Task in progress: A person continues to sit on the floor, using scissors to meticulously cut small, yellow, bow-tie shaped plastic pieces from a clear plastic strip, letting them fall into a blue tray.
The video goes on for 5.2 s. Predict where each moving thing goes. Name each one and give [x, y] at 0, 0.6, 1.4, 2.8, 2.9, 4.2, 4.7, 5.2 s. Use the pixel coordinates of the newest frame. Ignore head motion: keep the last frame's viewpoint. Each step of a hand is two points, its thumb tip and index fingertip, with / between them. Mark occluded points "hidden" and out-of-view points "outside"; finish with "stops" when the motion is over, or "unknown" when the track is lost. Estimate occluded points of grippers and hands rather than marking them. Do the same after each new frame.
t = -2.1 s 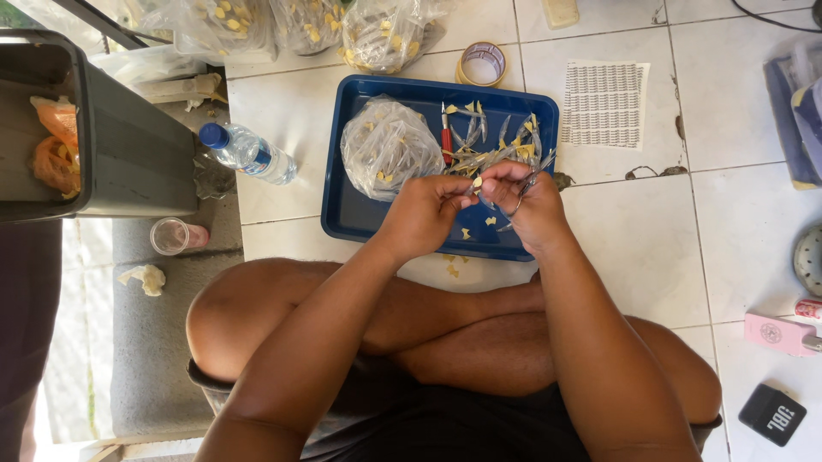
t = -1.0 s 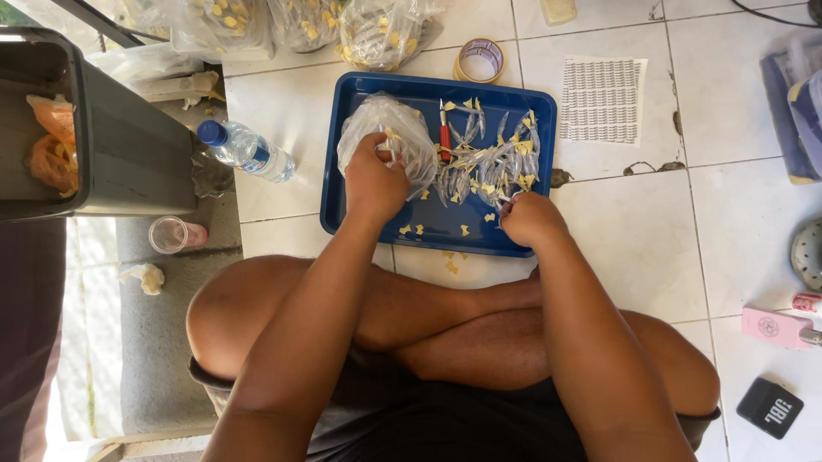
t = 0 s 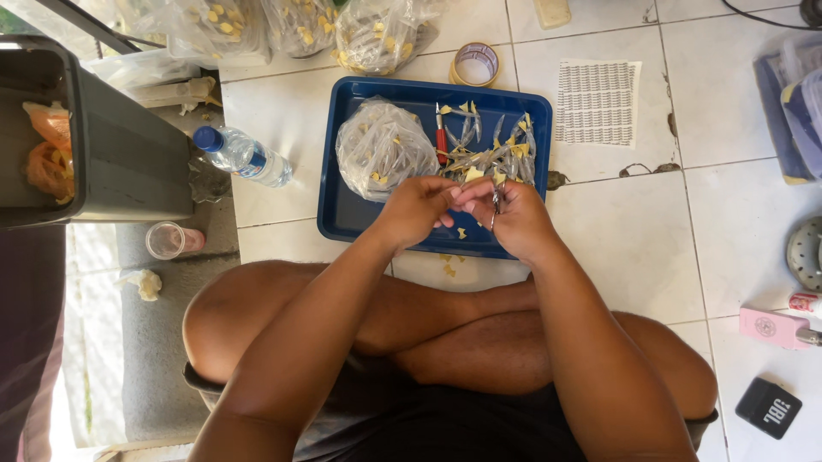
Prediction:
small metal scissors: [496, 200] [515, 189] [476, 209] [477, 214] [477, 215] [468, 222] [459, 227] [456, 231]
clear plastic strip with yellow tip: [457, 194] [463, 190] [447, 184] [450, 190] [450, 190] [435, 184] [422, 183] [420, 188]
left hand: [456, 191]/[462, 190] [473, 202]/[475, 194] [464, 190]/[464, 175] [464, 195]/[466, 176] [461, 192]/[467, 175] [444, 181]/[445, 175] [436, 192]/[437, 154] [432, 200]/[438, 149]
right hand: [467, 202]/[461, 196] [479, 184]/[485, 177] [455, 214]/[448, 232] [459, 219]/[470, 243] [456, 221]/[469, 244] [447, 230]/[472, 255] [441, 241]/[472, 265] [434, 243]/[466, 268]

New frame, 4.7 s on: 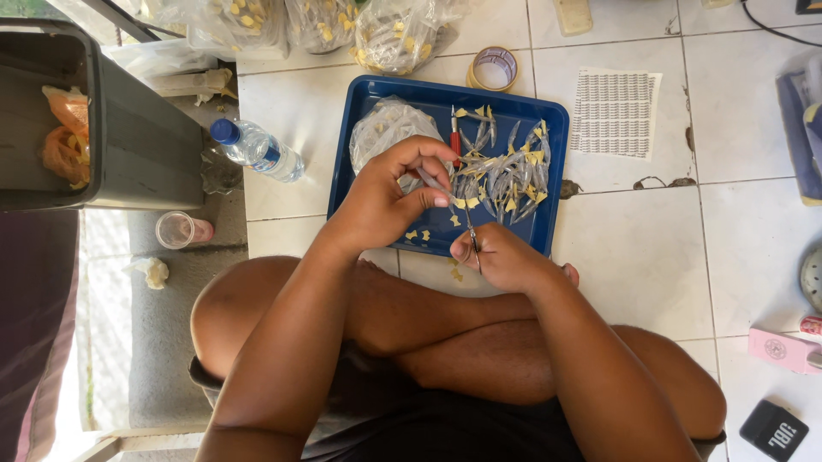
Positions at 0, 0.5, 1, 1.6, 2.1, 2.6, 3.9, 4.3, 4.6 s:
small metal scissors: [471, 232] [468, 237] [470, 239] [464, 240] [512, 233] [513, 224] [542, 188] [517, 202] [522, 198]
clear plastic strip with yellow tip: [439, 187] [437, 193] [437, 197] [432, 199] [435, 205] [446, 196] [415, 160] hidden hidden
left hand: [453, 197]/[457, 159] [448, 205]/[458, 155] [449, 210]/[460, 159] [447, 212]/[456, 158] [444, 218]/[461, 173] [455, 205]/[466, 169] [420, 161]/[422, 157] [408, 174]/[421, 171] [404, 173]/[414, 159]
right hand: [453, 246]/[483, 271] [446, 247]/[476, 274] [445, 256]/[476, 274] [441, 251]/[478, 275] [465, 213]/[463, 208] [478, 199]/[469, 204] [526, 188]/[527, 191] [508, 206]/[513, 214] [513, 201]/[522, 211]

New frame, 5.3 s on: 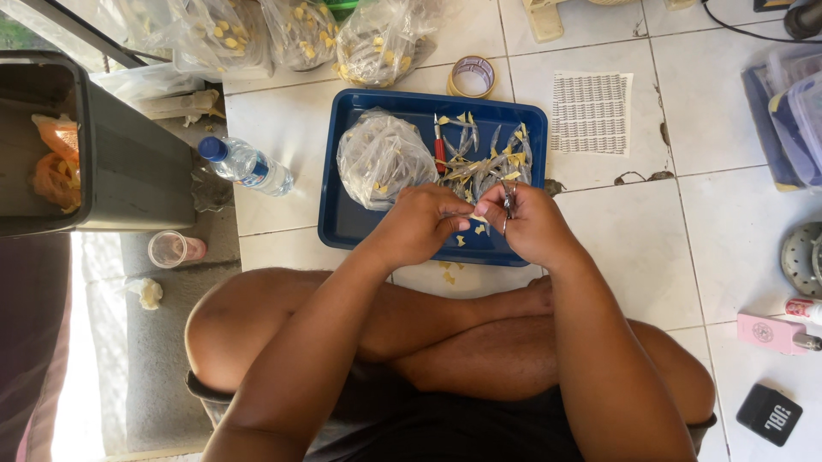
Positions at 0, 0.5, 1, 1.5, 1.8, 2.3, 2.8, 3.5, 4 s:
small metal scissors: [507, 203] [516, 201] [516, 198] [515, 198] [475, 220] stops
clear plastic strip with yellow tip: [467, 216] [467, 211] [456, 201] [452, 195] [448, 191] [455, 197] stops
left hand: [471, 222]/[479, 213] [471, 215]/[482, 214] [469, 206]/[473, 200] [464, 196]/[470, 187] [457, 193]/[460, 180] [465, 201]/[469, 186] stops
right hand: [480, 203]/[482, 210] [477, 196]/[480, 191] [478, 194]/[478, 184] [483, 187]/[474, 186] [454, 229]/[451, 242] [456, 229]/[452, 248] [456, 226]/[455, 246] [456, 230]/[463, 247] [455, 230]/[469, 247]

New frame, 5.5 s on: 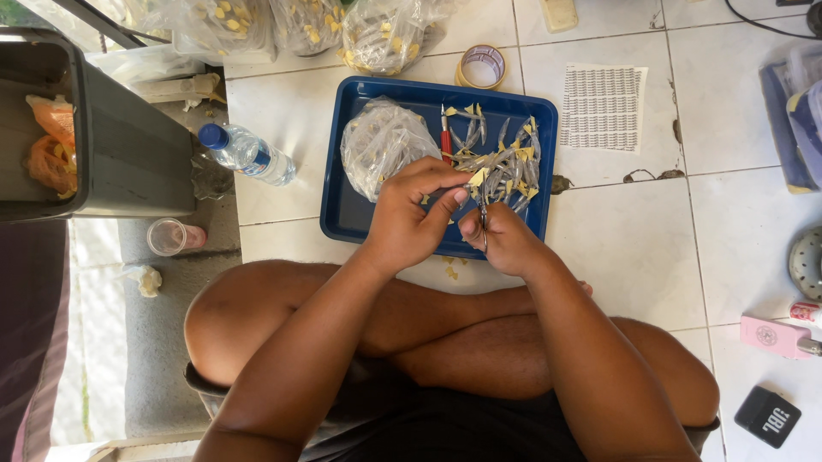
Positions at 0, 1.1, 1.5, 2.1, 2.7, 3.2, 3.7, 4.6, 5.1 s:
small metal scissors: [484, 214] [471, 225] [466, 227] [468, 229] [473, 223] [514, 222] [523, 212] [495, 198] [504, 198]
clear plastic strip with yellow tip: [460, 186] [437, 173] [434, 170] [437, 175] [439, 177] [448, 183] [452, 186] hidden hidden
left hand: [464, 185]/[475, 172] [447, 178]/[447, 141] [444, 176]/[450, 139] [446, 184]/[457, 144] [447, 188]/[461, 151] [454, 191]/[467, 159] [465, 193]/[463, 178] [392, 170]/[410, 161] [413, 165]/[416, 152]
right hand: [462, 217]/[478, 249] [449, 231]/[478, 262] [448, 233]/[478, 266] [444, 239]/[475, 267] [444, 231]/[460, 251] [467, 201]/[467, 197] [481, 190]/[480, 196] [487, 205]/[496, 200] [498, 203]/[502, 204]

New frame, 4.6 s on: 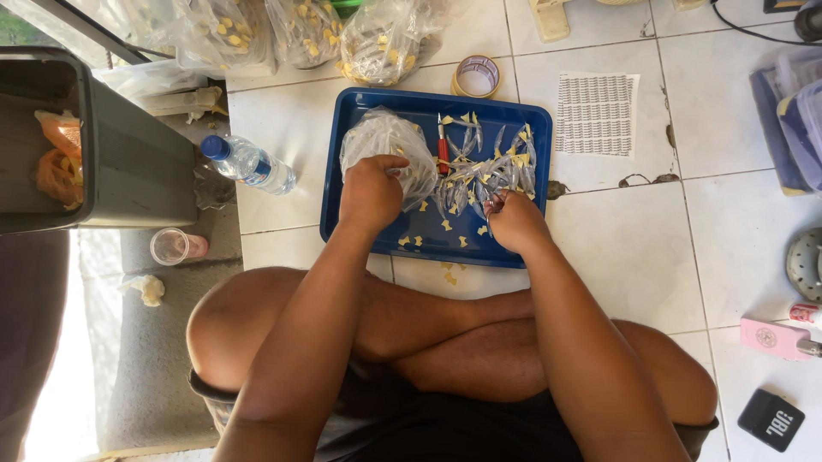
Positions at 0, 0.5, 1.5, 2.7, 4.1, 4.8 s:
small metal scissors: [492, 203] [501, 203] [533, 187] [481, 219] stops
clear plastic strip with yellow tip: hidden hidden [466, 202] [460, 194] [460, 189] [453, 187]
left hand: [390, 177]/[407, 168] [409, 172]/[413, 159] [472, 212]/[481, 192] [478, 207]/[473, 183] [468, 200]/[469, 176] [455, 196]/[461, 178]
right hand: [484, 211]/[493, 205] [495, 208]/[499, 209] [500, 187]/[498, 195] [462, 219]/[459, 241] [462, 217]/[473, 245] [457, 218]/[475, 247]

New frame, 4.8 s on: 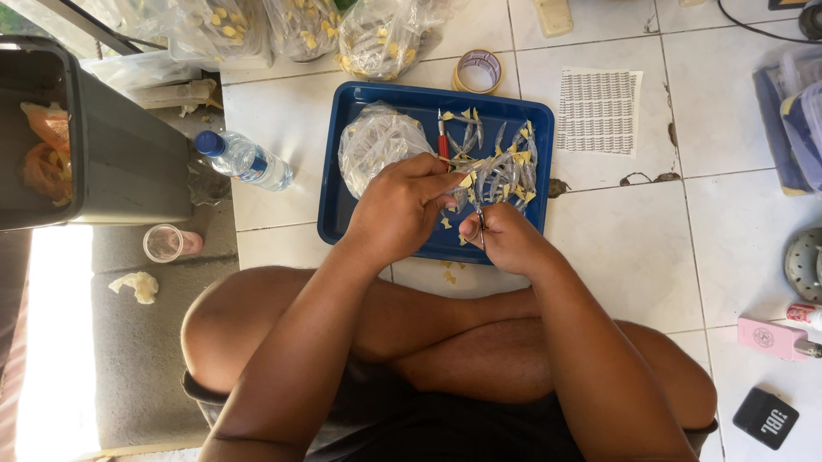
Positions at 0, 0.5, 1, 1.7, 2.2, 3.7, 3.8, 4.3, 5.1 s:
small metal scissors: [480, 217] [477, 224] [471, 229] [472, 232] [472, 231] [472, 226] [475, 225] [524, 213] [526, 211]
left hand: [457, 195]/[463, 178] [449, 184]/[454, 177] [448, 187]/[446, 191] [455, 192]/[456, 198] [453, 190]/[456, 197] [457, 189]/[460, 195] [455, 186]/[460, 192] [460, 187]/[461, 195] [466, 191]/[466, 189]
right hand: [458, 216]/[475, 247] [460, 224]/[485, 256] [451, 227]/[486, 264] [449, 245]/[475, 269] [453, 240]/[475, 264] [443, 237]/[475, 258] [450, 231]/[479, 255] [468, 199]/[470, 199] [479, 189]/[477, 190]

